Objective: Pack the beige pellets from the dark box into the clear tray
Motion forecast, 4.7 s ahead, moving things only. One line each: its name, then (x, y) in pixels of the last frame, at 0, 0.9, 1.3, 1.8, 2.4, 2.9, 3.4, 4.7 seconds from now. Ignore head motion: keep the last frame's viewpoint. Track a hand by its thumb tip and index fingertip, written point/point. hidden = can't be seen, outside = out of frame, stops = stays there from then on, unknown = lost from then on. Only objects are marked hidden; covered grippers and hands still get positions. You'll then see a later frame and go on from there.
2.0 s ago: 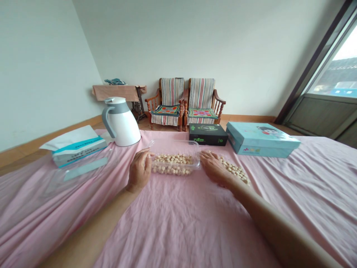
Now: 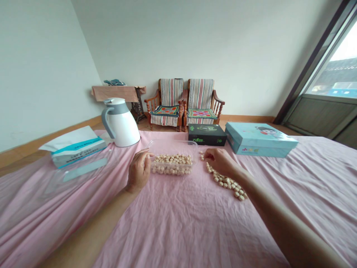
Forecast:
right hand: (209, 159)/(205, 161) (203, 152)/(199, 148) (208, 164)/(205, 165) (207, 150)/(203, 147) (205, 164)/(203, 167) (206, 148)/(200, 145) (207, 163)/(205, 166) (207, 157)/(204, 156)

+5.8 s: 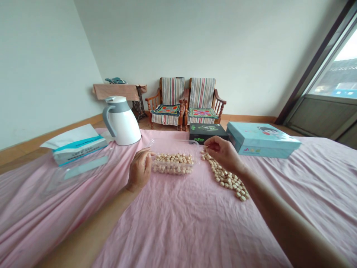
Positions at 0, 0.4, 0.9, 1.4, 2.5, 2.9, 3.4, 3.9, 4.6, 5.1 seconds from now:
right hand: (209, 150)/(207, 147) (221, 163)/(217, 165) (205, 149)/(203, 147) (199, 163)/(197, 163) (207, 159)/(203, 161) (208, 148)/(203, 146) (213, 155)/(211, 157) (206, 145)/(205, 145) (207, 160)/(204, 160) (200, 144)/(198, 144)

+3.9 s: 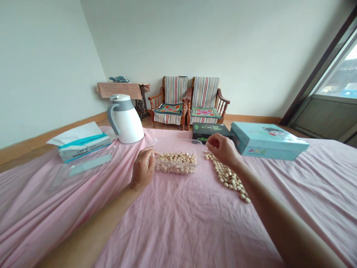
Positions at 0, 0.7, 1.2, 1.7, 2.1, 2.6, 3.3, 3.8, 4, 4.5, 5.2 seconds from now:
right hand: (210, 145)/(209, 145) (210, 160)/(207, 160) (204, 143)/(202, 143) (208, 158)/(208, 162) (206, 143)/(203, 139) (210, 157)/(207, 158) (209, 143)/(203, 140) (212, 157)/(204, 156) (211, 155)/(208, 158) (209, 144)/(204, 144) (213, 149)/(211, 149)

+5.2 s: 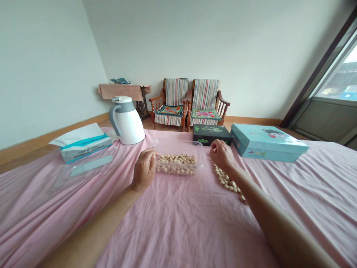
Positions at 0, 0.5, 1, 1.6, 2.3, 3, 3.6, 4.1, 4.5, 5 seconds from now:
right hand: (213, 151)/(211, 151) (217, 150)/(212, 149) (212, 158)/(208, 159) (210, 150)/(208, 149) (215, 162)/(211, 163) (210, 169)/(208, 170) (202, 148)/(201, 145) (220, 172)/(217, 174) (219, 169)/(215, 170) (216, 161)/(213, 162)

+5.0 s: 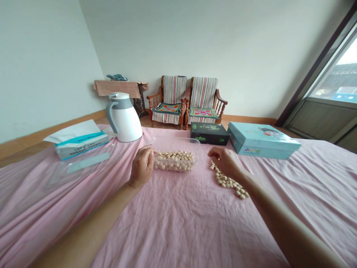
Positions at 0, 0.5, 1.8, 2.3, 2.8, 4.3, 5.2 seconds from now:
right hand: (213, 158)/(210, 159) (217, 168)/(213, 169) (209, 148)/(207, 144) (214, 162)/(212, 166) (209, 151)/(208, 147) (215, 160)/(212, 163) (217, 158)/(213, 158)

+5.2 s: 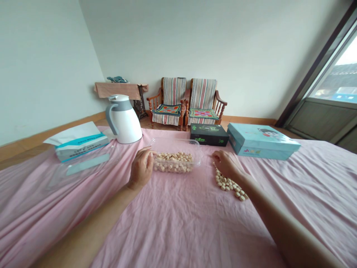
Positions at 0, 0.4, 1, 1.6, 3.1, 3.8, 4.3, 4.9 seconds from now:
clear plastic tray: (175, 157) (175, 157) (174, 157) (181, 159) (185, 159) stops
left hand: (151, 155)/(157, 155) (151, 155)/(157, 155) (151, 155)/(157, 155) (167, 165)/(166, 165) (167, 168)/(168, 164) stops
right hand: (216, 159)/(212, 160) (216, 159)/(212, 161) (215, 159)/(211, 160) (209, 150)/(206, 148) (215, 164)/(213, 165) (222, 170)/(220, 171) (214, 150)/(211, 147) (215, 168)/(214, 171)

